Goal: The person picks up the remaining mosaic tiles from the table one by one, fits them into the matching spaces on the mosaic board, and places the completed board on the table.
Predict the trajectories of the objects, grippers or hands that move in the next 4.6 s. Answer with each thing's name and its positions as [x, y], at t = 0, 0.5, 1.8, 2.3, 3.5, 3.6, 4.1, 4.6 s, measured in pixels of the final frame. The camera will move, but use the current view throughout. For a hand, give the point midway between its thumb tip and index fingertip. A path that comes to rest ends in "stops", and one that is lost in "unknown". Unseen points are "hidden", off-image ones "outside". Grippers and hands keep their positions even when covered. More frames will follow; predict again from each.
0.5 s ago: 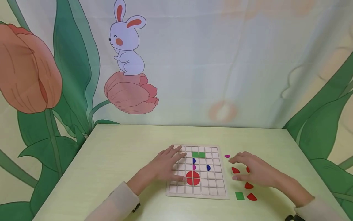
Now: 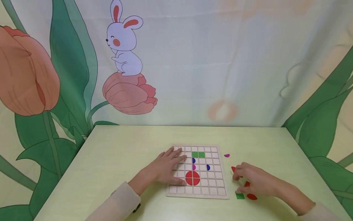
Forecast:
green square tile: [240, 196] [239, 195] [238, 191] [223, 166] [208, 154] stops
right hand: [230, 182] [234, 189] [233, 185] [221, 162] [207, 148] [207, 148] [206, 149] [216, 145]

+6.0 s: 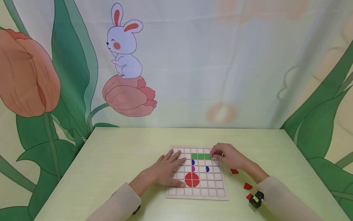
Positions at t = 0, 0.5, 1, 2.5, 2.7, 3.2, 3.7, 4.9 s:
magenta semicircle tile: [213, 156] [208, 158] [207, 163] stops
right hand: [210, 153] [205, 154] [204, 157] [204, 159] [203, 159] [203, 159] [203, 159] [228, 155]

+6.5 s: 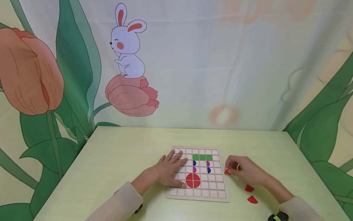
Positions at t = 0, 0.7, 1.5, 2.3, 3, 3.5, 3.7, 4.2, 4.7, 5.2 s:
red quarter-circle tile: [228, 172] [205, 175] stops
right hand: [223, 165] [202, 169] [200, 174] [201, 171] [231, 159] [242, 164] [243, 165] stops

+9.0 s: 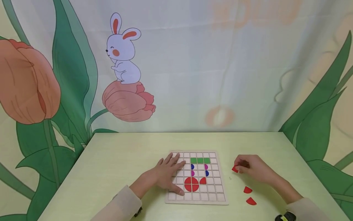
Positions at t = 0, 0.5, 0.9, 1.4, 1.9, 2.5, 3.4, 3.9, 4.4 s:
red quarter-circle tile: [235, 169] [216, 174] [210, 179] stops
right hand: [231, 164] [212, 167] [206, 171] [206, 173] [206, 175] [206, 174] [226, 164] [239, 175] [240, 184]

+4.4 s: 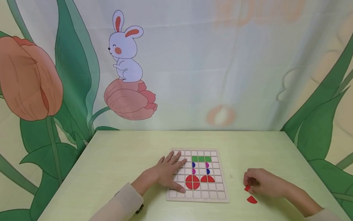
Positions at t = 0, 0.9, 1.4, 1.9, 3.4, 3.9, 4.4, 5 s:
red quarter-circle tile: [248, 188] [253, 190] [255, 190] [251, 184] [248, 180] [248, 180] [249, 178] [237, 175]
right hand: [241, 182] [247, 184] [249, 184] [247, 176] [241, 177] [241, 177] [241, 176] [230, 169]

